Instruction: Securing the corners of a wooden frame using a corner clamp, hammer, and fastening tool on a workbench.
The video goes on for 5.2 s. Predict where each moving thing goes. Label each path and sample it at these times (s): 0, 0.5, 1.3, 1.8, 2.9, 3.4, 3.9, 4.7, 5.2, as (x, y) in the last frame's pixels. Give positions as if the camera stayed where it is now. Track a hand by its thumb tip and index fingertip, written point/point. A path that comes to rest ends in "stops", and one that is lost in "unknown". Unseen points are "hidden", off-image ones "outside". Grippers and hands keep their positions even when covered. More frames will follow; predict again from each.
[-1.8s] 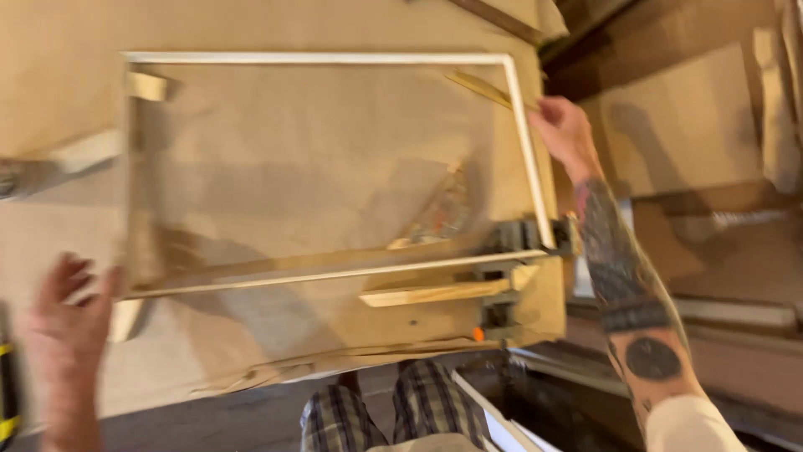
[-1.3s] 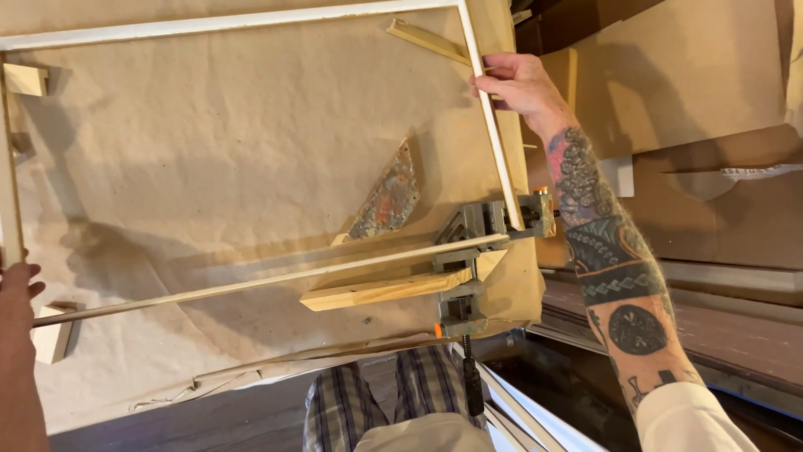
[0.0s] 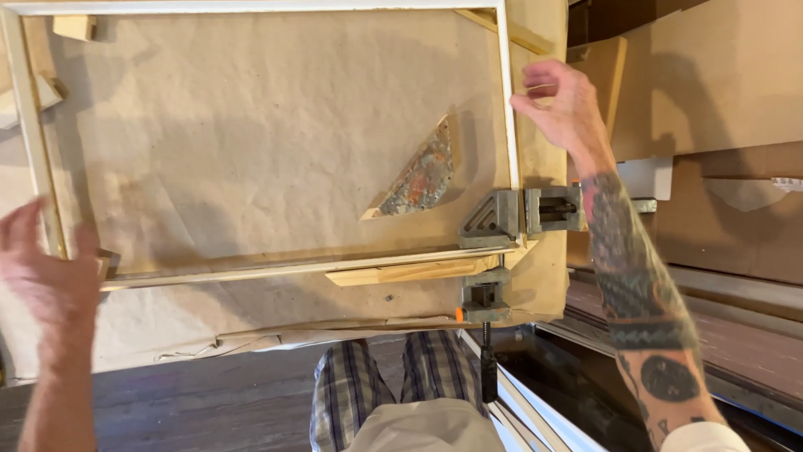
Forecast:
rectangular wooden frame: (509, 119) (517, 121) (517, 121) (513, 121) (507, 130) (515, 125) (519, 129) (530, 131) (530, 131)
paint-stained triangular block: (422, 178) (422, 178) (429, 170) (489, 207) (489, 216) (492, 214) (493, 215) (492, 231) (484, 234)
left hand: (80, 226)/(43, 197) (413, 286)/(447, 264) (409, 182)/(398, 154) (482, 224)/(478, 186) (484, 229)/(480, 197) (485, 226)/(481, 197) (486, 225)/(483, 199) (396, 279)/(418, 255) (397, 280)/(419, 258)
right hand: (513, 99)/(522, 73) (569, 244)/(566, 226) (532, 185)/(534, 172) (510, 141)/(516, 124) (510, 143)/(508, 125) (514, 140)/(512, 123) (518, 139)/(513, 125) (499, 254)/(480, 217) (496, 254)/(473, 219)

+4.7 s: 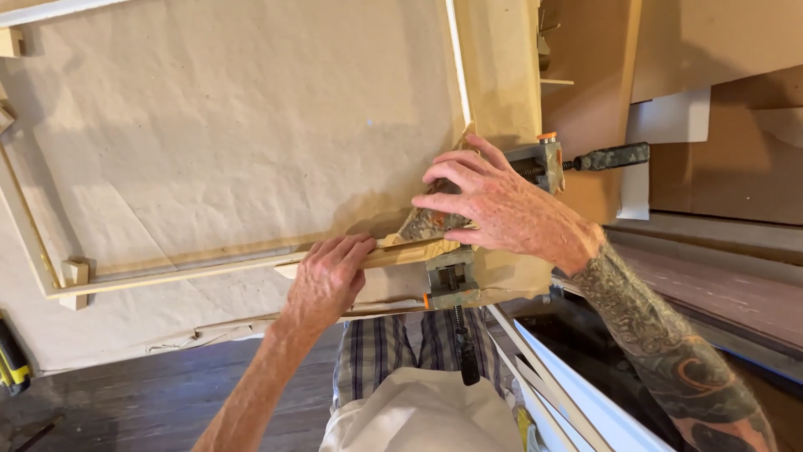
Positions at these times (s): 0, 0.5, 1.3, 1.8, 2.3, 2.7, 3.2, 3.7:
paint-stained triangular block: (435, 213) (430, 217) (449, 197) (455, 183) stops
mitered pine wood strip: (383, 257) (381, 259) (422, 249) (418, 251) (418, 250) (419, 248) (421, 246) (432, 245)
black clamp screw handle: (468, 360) (468, 360) (468, 360) (460, 358) (458, 358) (457, 363) (457, 342) (460, 336)
left hand: (352, 267)/(371, 242) (354, 269)/(371, 245) (405, 262)/(432, 257) (449, 255)/(458, 246) (451, 255)/(459, 246) (451, 253)/(459, 243) (452, 254)/(461, 242) (448, 261)/(460, 248)
right hand: (446, 238)/(414, 201) (445, 237)/(412, 203) (521, 281)/(524, 264) (455, 369)/(465, 350) (461, 369)/(460, 356) (459, 363)/(458, 357) (435, 337)/(442, 338) (441, 329)/(459, 348)

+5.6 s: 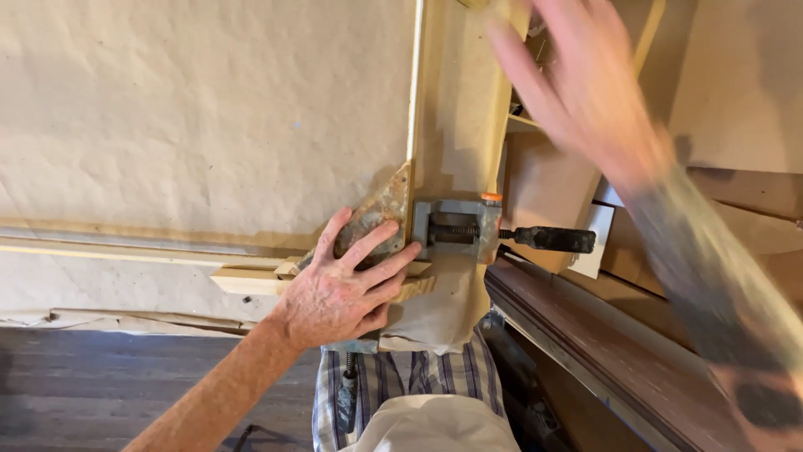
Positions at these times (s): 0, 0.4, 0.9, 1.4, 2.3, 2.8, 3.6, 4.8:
paint-stained triangular block: (383, 213) (382, 216) (386, 215) (384, 216) (381, 217) (377, 218) (379, 212) (377, 198)
mitered pine wood strip: (320, 284) (321, 285) (322, 287) (324, 285) (323, 287) (318, 288) (315, 284) (346, 294)
black clamp screw handle: (346, 402) (346, 402) (346, 402) (346, 402) (346, 402) (346, 402) (346, 402) (352, 386)
black clamp screw handle: (556, 239) (548, 237) (554, 235) (552, 233) (555, 236) (531, 230) (535, 225) (526, 240)
left hand: (391, 300)/(399, 274) (389, 292)/(401, 268) (394, 298)/(403, 271) (392, 300)/(401, 269) (394, 298)/(401, 273) (385, 297)/(396, 272) (384, 294)/(392, 270) (383, 290)/(386, 263)
right hand: (495, 21)/outside (557, 254)/(555, 221) (574, 228)/(557, 235) (578, 240)/(561, 216) (561, 247)/(546, 227) (510, 239)/(542, 232) (526, 224)/(546, 234) (347, 382)/(348, 374)

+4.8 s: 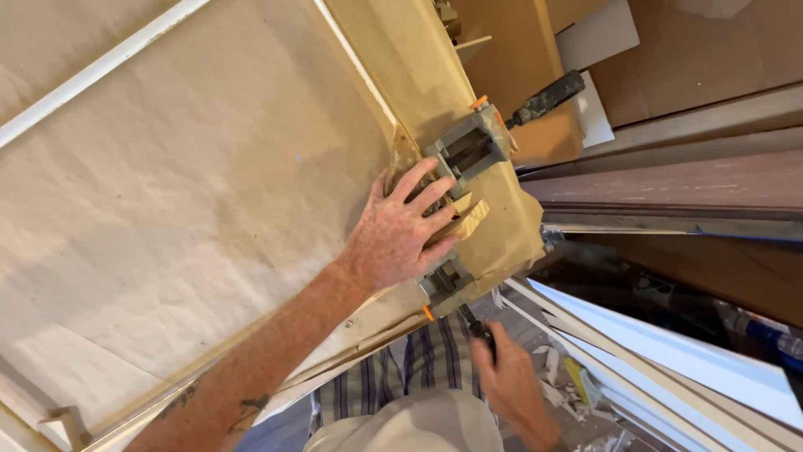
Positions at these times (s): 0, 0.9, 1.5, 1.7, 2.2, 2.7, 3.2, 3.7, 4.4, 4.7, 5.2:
rectangular wooden frame: (370, 85) (370, 85) (398, 112) (399, 112) (399, 113) (411, 108) (411, 108) (384, 107) (372, 106) (368, 106) (365, 107)
paint-stained triangular block: (405, 169) (422, 197) stops
mitered pine wood strip: (433, 257) (410, 269) (397, 280) (397, 278) (397, 279) (412, 272) (429, 265) (395, 271) stops
black clamp screw handle: (484, 339) (504, 346) (518, 351) stops
left hand: (459, 234)/(447, 213) (350, 291)/(362, 282) (349, 292)/(356, 282) (349, 291)/(358, 284) (351, 290)/(357, 281) (355, 274)/(360, 269) (337, 278)/(337, 260) (319, 309)/(324, 291) (322, 307)/(326, 285) (321, 308)/(326, 290) (326, 307)/(330, 291)
right hand: (477, 342)/(473, 338) (419, 281)/(467, 231) (434, 275)/(448, 245) (435, 275)/(449, 245) (433, 276)/(449, 245) (434, 277)/(449, 245) (440, 273)/(450, 246) (441, 272)/(451, 245) (427, 282)/(448, 245) (431, 281)/(447, 246) (424, 282)/(451, 245)

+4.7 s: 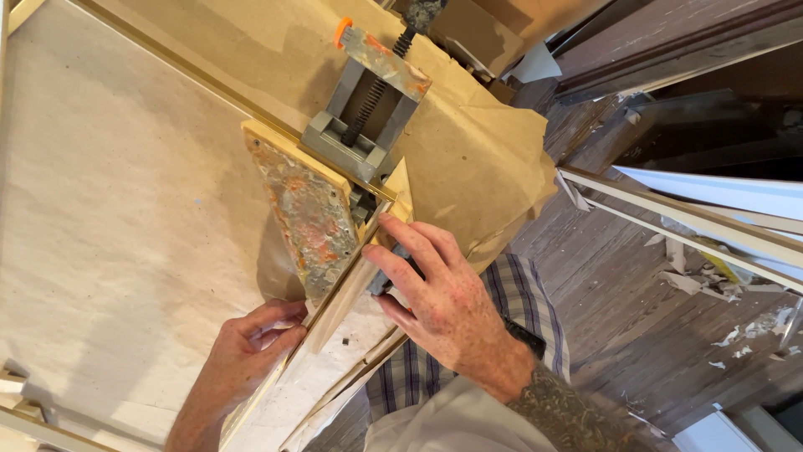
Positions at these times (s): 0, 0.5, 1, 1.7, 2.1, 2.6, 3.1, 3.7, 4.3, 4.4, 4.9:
mitered pine wood strip: (354, 280) (353, 280) (353, 279) (350, 283) (349, 283) (358, 266) (355, 266) (356, 263) (345, 287) stops
black clamp screw handle: (523, 339) (523, 339) (509, 338) (507, 339) (505, 339) (507, 339) (501, 333) (490, 318) (492, 322) (489, 324) (484, 314)
left hand: (302, 334)/(310, 308) (304, 333)/(313, 309) (301, 333)/(309, 308) (300, 334)/(307, 308) (302, 312)/(308, 287) (394, 279)/(395, 220) (367, 274)/(376, 211) (379, 261)/(387, 199) (375, 257)/(382, 198) (371, 270)/(383, 187) (402, 250)/(377, 147)
right hand: (383, 288)/(371, 251) (358, 304)/(371, 250) (491, 350)/(501, 318) (507, 320)/(485, 329) (507, 320)/(482, 325) (504, 318)/(478, 325) (504, 321)/(485, 324) (463, 326)/(471, 327) (463, 330)/(479, 322) (461, 329)/(480, 326) (468, 322)/(501, 324)

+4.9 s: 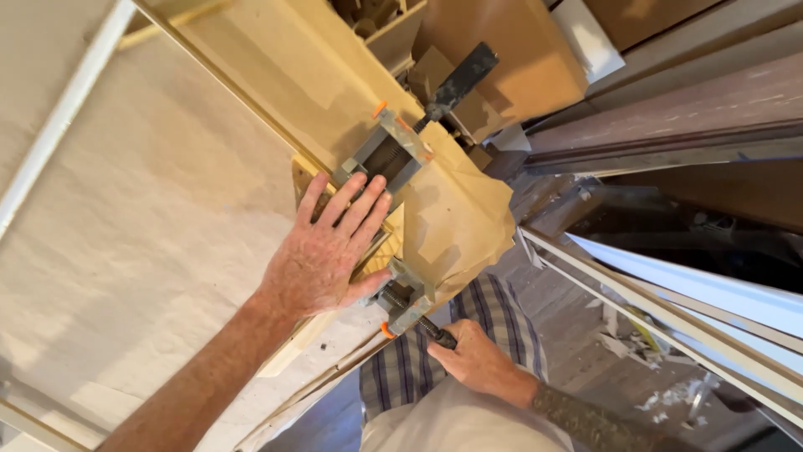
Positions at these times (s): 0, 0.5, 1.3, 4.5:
black clamp screw handle: (447, 340) (454, 338) (454, 366) hidden
left hand: (393, 277)/(390, 197) (395, 269)/(396, 213) (364, 242)/(368, 209) outside
right hand: (432, 347)/(459, 350) (426, 343)/(460, 358) (452, 387)/(467, 362) outside

